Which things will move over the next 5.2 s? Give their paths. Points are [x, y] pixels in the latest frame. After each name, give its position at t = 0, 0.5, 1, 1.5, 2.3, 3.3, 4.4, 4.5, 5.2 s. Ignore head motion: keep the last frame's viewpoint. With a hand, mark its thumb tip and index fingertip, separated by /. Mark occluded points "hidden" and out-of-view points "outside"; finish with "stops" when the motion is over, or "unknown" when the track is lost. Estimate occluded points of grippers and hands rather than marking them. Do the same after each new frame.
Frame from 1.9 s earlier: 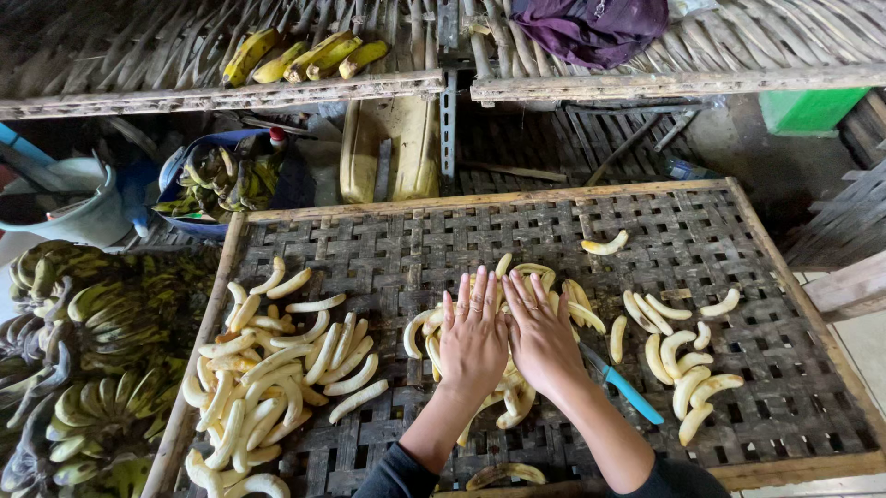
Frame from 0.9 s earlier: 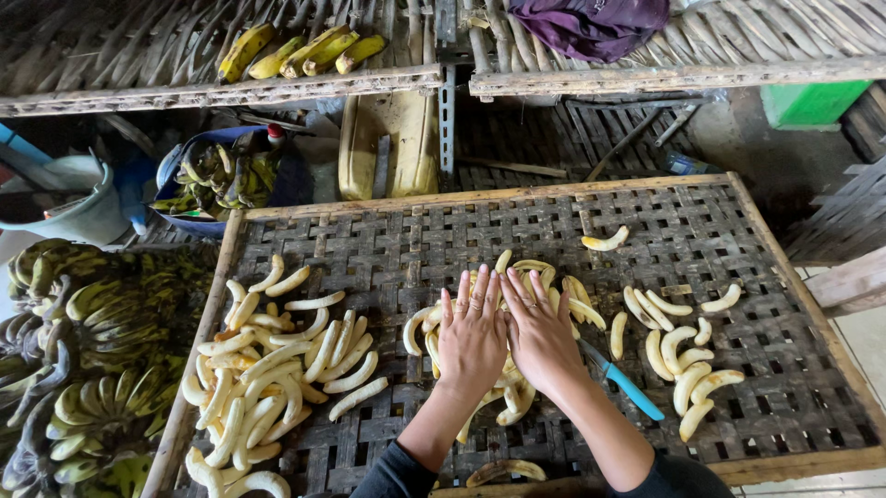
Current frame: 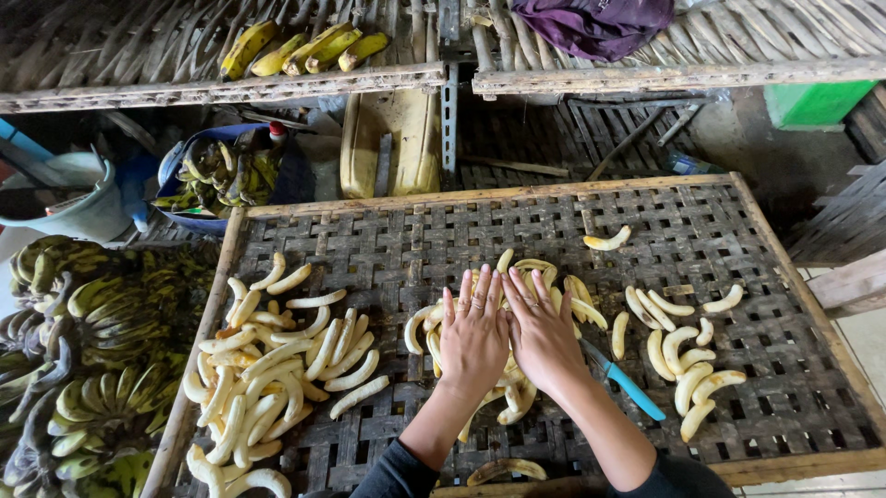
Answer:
blue-handled knife: [622, 380] [622, 380] [622, 380] [609, 368] [631, 323] [543, 380] [526, 365] stops
short peeled banana: [619, 335] [619, 335] [619, 335] [619, 335] [623, 326] [487, 322] [505, 325] [506, 325] [517, 362]
left hand: [501, 310]/[493, 272] [502, 311]/[495, 273] [527, 325]/[520, 288] [537, 344]/[535, 288] [532, 338]/[525, 287] [455, 293]/[474, 281] [472, 290]/[487, 288] [477, 292]/[492, 290] [489, 318]/[504, 318]
right hand: [514, 315]/[504, 275] [517, 316]/[508, 275] [534, 336]/[529, 290] [598, 371]/[613, 354] [598, 325]/[625, 329] [529, 385]/[529, 339] [540, 369]/[524, 327] [540, 367]/[525, 326] [533, 356]/[512, 326]

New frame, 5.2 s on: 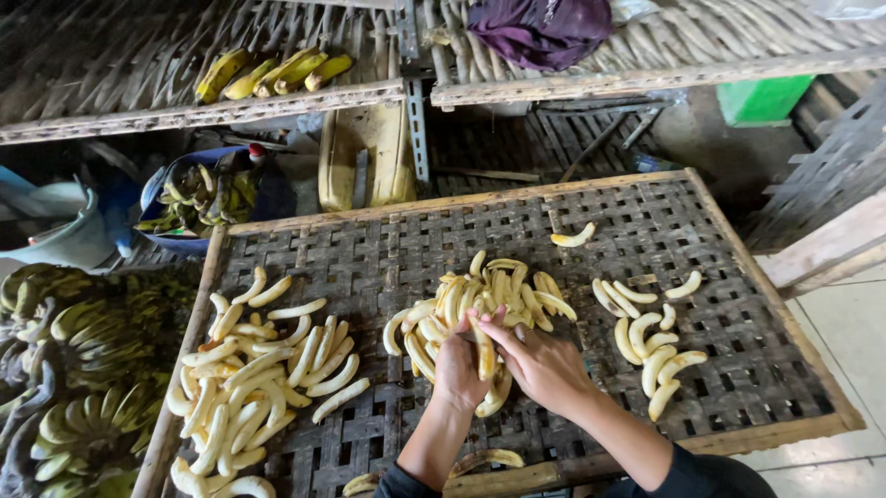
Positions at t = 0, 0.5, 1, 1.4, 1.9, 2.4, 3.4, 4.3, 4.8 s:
blue-handled knife: [501, 351] [503, 348] [537, 348] [645, 341] [666, 360] [609, 383] [547, 387] [576, 347] [588, 330]
short peeled banana: [485, 351] [490, 363] [494, 373] [486, 335] hidden hidden hidden hidden hidden
peeled banana: [653, 367] [653, 367] [653, 367] [653, 367] [688, 351] [576, 359] [525, 341] [535, 355] [538, 359]
left hand: [463, 316]/[475, 314] [472, 336]/[487, 327] [465, 347]/[498, 338] [473, 312]/[464, 301] [501, 348]/[501, 343] [530, 340]/[542, 320] [478, 327]/[491, 320] [512, 336]/[523, 334] [520, 337]/[539, 335]
right hand: [506, 349]/[482, 321] [509, 356]/[491, 332] [515, 338]/[494, 310] [621, 345]/[661, 315] [650, 366]/[684, 341] [581, 381]/[588, 373] [553, 396]/[544, 360] [557, 364]/[541, 336] [587, 339]/[595, 312]

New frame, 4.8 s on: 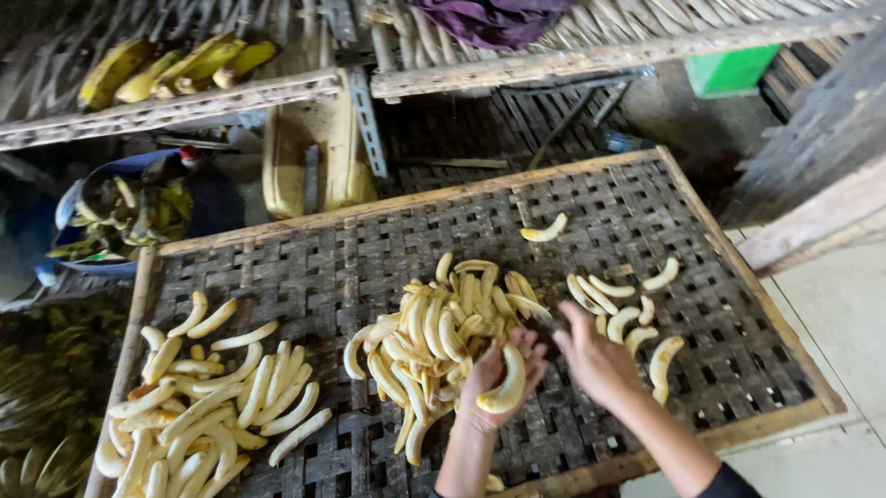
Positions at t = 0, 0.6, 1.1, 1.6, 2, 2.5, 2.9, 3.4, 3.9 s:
blue-handled knife: [565, 329] [685, 353] [570, 355] [533, 401] [532, 400] [537, 391] [546, 367] [556, 341] [662, 390]
peeled banana: [511, 382] [472, 334] hidden hidden hidden hidden hidden hidden hidden
peeled banana with orange tip: [662, 358] [672, 352] [530, 355] [485, 347] [489, 350] [507, 360] [527, 373] [539, 381] [443, 321]
peeled banana with yellow tip: [660, 394] [660, 394] [660, 394] [660, 394] [660, 394] [660, 394] [660, 394] [660, 394] [656, 417]
left hand: [495, 344]/[514, 340] [484, 326]/[466, 301] [485, 322]/[503, 299] [441, 323]/[450, 309] [439, 327]/[453, 313] [468, 329]/[481, 317] [492, 337]/[508, 330] [518, 346]/[539, 335] [457, 306]/[432, 289]
right hand: [565, 339]/[572, 310] [647, 346]/[666, 358] [545, 357]/[553, 339] [538, 409]/[522, 375] [539, 408]/[522, 372] [543, 399]/[524, 358] [552, 385]/[536, 348] [566, 349]/[562, 321] [634, 396]/[675, 372]

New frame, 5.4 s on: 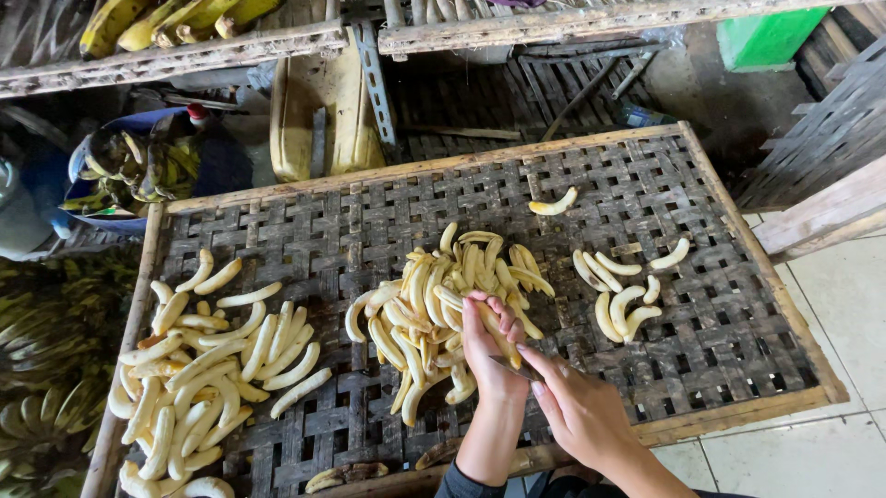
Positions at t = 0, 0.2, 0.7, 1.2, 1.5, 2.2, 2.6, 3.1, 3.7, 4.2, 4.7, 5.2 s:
blue-handled knife: [527, 373] [531, 371] [545, 337] [555, 310] [560, 297] [624, 306] [627, 311] [576, 361] [538, 382] [543, 370] hidden hidden
peeled banana with yellow tip: [498, 333] [503, 339] [519, 357] [513, 344] [506, 353] [507, 349] [508, 356] hidden hidden hidden hidden hidden
curved peeled banana: [619, 304] [619, 304] [619, 304] [619, 304] [619, 304] [623, 304] [615, 313] [551, 329] [509, 324] [523, 325] [525, 347] [524, 352]
left hand: [465, 303]/[481, 301] [472, 306]/[488, 307] [494, 319]/[510, 323] [500, 313]/[520, 293] [494, 323]/[512, 306] [541, 345]/[542, 340] [552, 345]/[552, 339] [485, 308]/[475, 280] [439, 318]/[473, 300] [452, 322]/[486, 303] [463, 321]/[475, 313] [477, 318]/[493, 307]
right hand: [539, 384]/[526, 344] [538, 381]/[524, 342] [540, 367]/[527, 329] [533, 327]/[532, 294] [556, 310]/[566, 289] [600, 310]/[632, 281] [600, 307]/[632, 292] [552, 366]/[556, 348] [547, 391]/[534, 352] [548, 371]/[538, 338] [542, 381]/[531, 343] [544, 372]/[531, 334]

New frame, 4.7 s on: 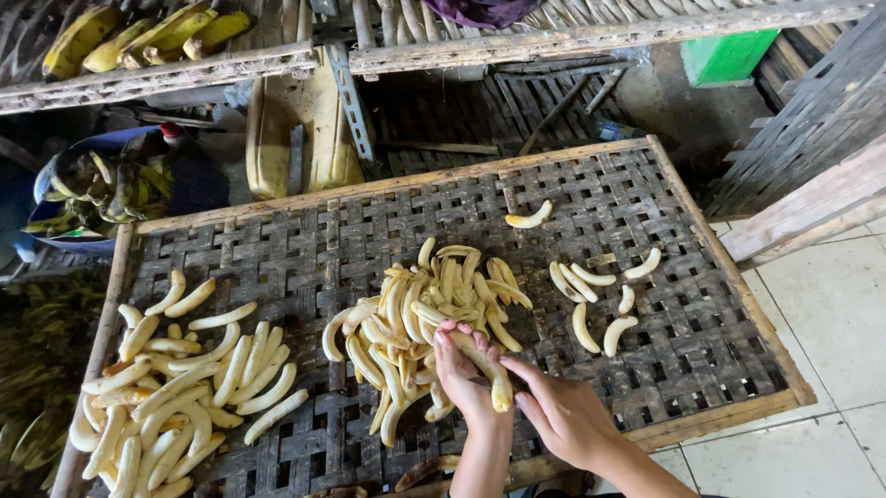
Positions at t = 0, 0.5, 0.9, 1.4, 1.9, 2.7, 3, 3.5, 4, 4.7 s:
blue-handled knife: hidden hidden hidden [570, 316] [588, 323] [512, 400] [510, 398] [528, 355] [541, 324] [586, 334]
curved peeled banana: [487, 365] [488, 370] [495, 384] [514, 363] stops
peeled banana: [581, 329] [581, 329] [581, 329] [572, 325] [565, 321] [463, 355] [475, 368] [505, 389] [515, 366] hidden
small curved peeled banana: [615, 331] [615, 331] [615, 331] [615, 331] [615, 331] [615, 331] [615, 331] [615, 331] [615, 331] [553, 335]
left hand: [441, 336]/[452, 328] [456, 333]/[471, 322] [486, 338]/[497, 333] [501, 343]/[514, 328] [512, 339]/[513, 329] [422, 335]/[436, 332] [435, 343]/[449, 339] [477, 355]/[494, 353] [502, 350]/[515, 330] [502, 345]/[503, 325]
right hand: [521, 395]/[509, 356] [523, 385]/[509, 348] [525, 371]/[516, 346] [555, 319]/[576, 298] [565, 321]/[588, 305] [517, 413]/[507, 375] [518, 410]/[508, 367] [520, 388]/[508, 354] [547, 329]/[553, 302] [562, 334]/[572, 329]

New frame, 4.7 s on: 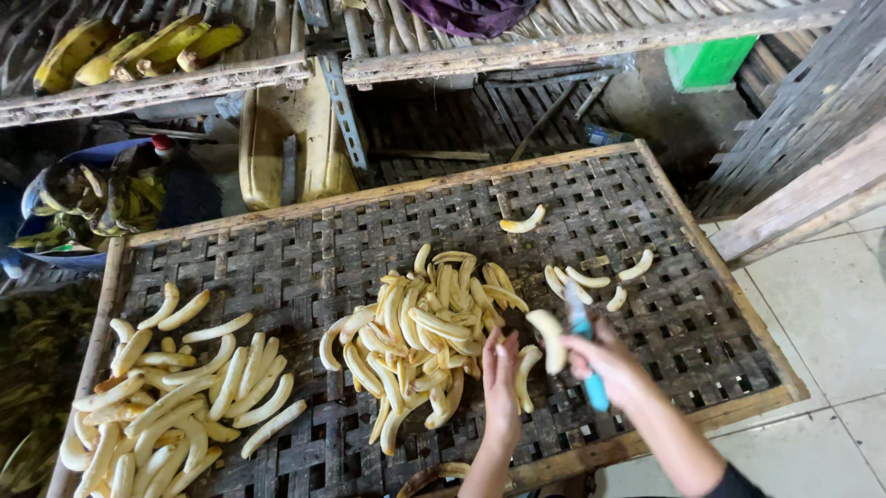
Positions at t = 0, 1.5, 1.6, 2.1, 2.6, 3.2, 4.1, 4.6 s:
blue-handled knife: [583, 336] [507, 411] [509, 409] hidden hidden [567, 301] [523, 425] [524, 418]
small curved peeled banana: [551, 338] [484, 385] [486, 390] [501, 400] [502, 364] [532, 373] stops
slender peeled banana: [555, 284] [555, 284] [555, 284] [555, 284] [555, 284] [547, 300] [474, 363] [488, 373]
left hand: [500, 350]/[500, 329] [445, 351]/[454, 347] [451, 354]/[462, 349] [478, 359]/[492, 355] [483, 347]/[501, 331] [501, 341]/[504, 330] [434, 337]/[451, 336] [452, 345]/[464, 344]
right hand: [559, 337]/[568, 332] [520, 419]/[504, 379] [522, 417]/[506, 373] [523, 390]/[510, 357] [542, 304]/[551, 283] [544, 290]/[554, 308] [538, 436]/[518, 393] [540, 430]/[523, 390]

